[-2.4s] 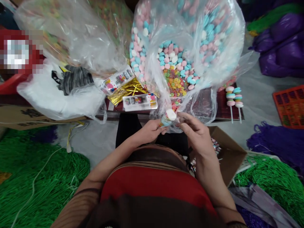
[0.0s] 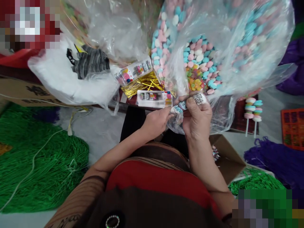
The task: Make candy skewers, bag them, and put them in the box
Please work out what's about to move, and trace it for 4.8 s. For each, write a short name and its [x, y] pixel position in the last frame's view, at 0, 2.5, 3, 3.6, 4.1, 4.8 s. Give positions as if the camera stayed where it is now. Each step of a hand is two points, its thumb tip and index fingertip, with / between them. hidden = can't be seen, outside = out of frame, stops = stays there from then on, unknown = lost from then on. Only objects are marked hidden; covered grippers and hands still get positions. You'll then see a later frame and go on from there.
wrapped candy skewer: [186, 104] [158, 87] [162, 87] [167, 90] [169, 92] [173, 97]
gold twist tie: hidden [155, 100] [158, 104] [160, 104] [161, 104] [162, 107]
right hand: [188, 97]/[187, 94] [155, 102]/[154, 102] [161, 104]/[157, 104] [163, 106]/[161, 108] [165, 105]/[163, 108] [162, 107]/[165, 111]

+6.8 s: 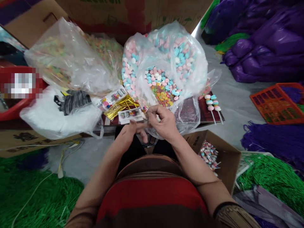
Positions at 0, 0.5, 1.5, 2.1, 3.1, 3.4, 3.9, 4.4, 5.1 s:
wrapped candy skewer: [145, 115] [136, 113] [208, 162] hidden hidden hidden hidden hidden hidden
clear printed candy wrapper: hidden hidden [137, 114] [137, 111] [153, 121] [155, 123] [156, 123] [163, 125] [155, 116]
left hand: [125, 116]/[148, 133] [132, 113]/[141, 127] [138, 113]/[137, 111] [135, 105]/[135, 107] [148, 118]/[142, 128] [151, 120]/[149, 125] [152, 121]/[150, 128] [156, 119]/[152, 126] [149, 114]/[147, 125]
right hand: [147, 116]/[145, 118] [144, 122]/[140, 125] unknown

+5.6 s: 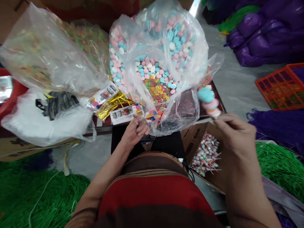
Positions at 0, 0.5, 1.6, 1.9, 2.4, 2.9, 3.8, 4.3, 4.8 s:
pastel marshmallow skewer: [209, 103] [172, 120] [173, 126] [164, 128] [148, 117] [133, 112] [137, 105] [134, 105] [139, 111]
clear printed candy wrapper: [148, 118] [148, 120] [152, 126] [155, 129] [134, 116] [124, 108] [134, 101] [131, 102] [137, 107]
left hand: [141, 114]/[138, 127] [137, 114]/[138, 126] [141, 120]/[142, 128] [144, 122]/[143, 132] [116, 119]/[133, 106] [129, 103]/[135, 105] [148, 121]/[145, 127] [143, 114]/[149, 109] [148, 127]/[151, 135]
right hand: [214, 118]/[215, 120] [189, 129]/[186, 130] [191, 127]/[190, 129] [184, 131]/[183, 135] [167, 125]/[166, 130] [150, 127]/[150, 128] [151, 125]/[149, 129] [146, 130]/[147, 135] [160, 122]/[156, 118]

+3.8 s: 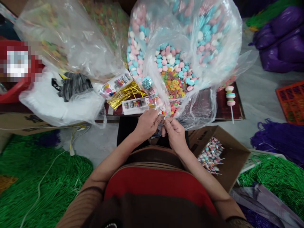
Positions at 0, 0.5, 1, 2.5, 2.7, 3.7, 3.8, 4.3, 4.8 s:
pastel marshmallow skewer: [152, 97] [150, 96] [157, 103] [111, 92] [112, 93] [144, 95] [145, 96] [161, 106] [153, 95]
clear printed candy wrapper: [150, 92] [148, 93] [157, 99] [110, 89] [111, 90] [145, 92] [146, 92] [164, 103] [154, 91]
gold twist tie: hidden hidden hidden [139, 94] [139, 91] [142, 108] [143, 110] [152, 120] [149, 110]
left hand: [164, 115]/[157, 121] [164, 106]/[167, 102] [169, 121]/[166, 130] [115, 100]/[122, 109] [117, 100]/[123, 109] [140, 104]/[140, 113] [141, 104]/[142, 114] [154, 115]/[149, 127] [144, 104]/[147, 118]
right hand: [165, 120]/[161, 124] [160, 124]/[158, 129] [178, 118]/[171, 113] [142, 92]/[143, 92] [144, 90]/[144, 92] [144, 108]/[144, 110] [144, 109]/[146, 111] [150, 119]/[151, 119] [149, 109]/[151, 115]

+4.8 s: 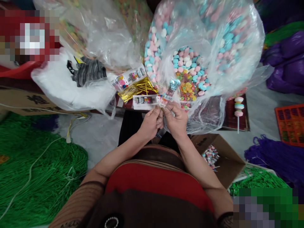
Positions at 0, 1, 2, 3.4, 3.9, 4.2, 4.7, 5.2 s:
pastel marshmallow skewer: [170, 92] [171, 90] [173, 97] [234, 171] hidden hidden hidden hidden
clear printed candy wrapper: [171, 89] [173, 86] [174, 93] [236, 174] hidden hidden hidden hidden
clear printed candy wrapper: [148, 101] [148, 101] [148, 101] [148, 101] [153, 102] [152, 102] [152, 102] [169, 104]
gold twist tie: [162, 108] [162, 104] [171, 112] hidden hidden hidden hidden hidden
left hand: [159, 100]/[159, 115] [162, 107]/[163, 102] [147, 81]/[176, 106] [154, 97]/[153, 94] [156, 92]/[153, 92] [154, 93]/[153, 96] [153, 94]/[153, 97] [170, 101]/[169, 101]
right hand: [163, 106]/[163, 113] [163, 105]/[162, 107] [178, 110]/[175, 115] [231, 153]/[233, 157] [190, 119]/[186, 118] [177, 116]/[173, 115] [174, 117]/[171, 117] [173, 103]/[172, 102]

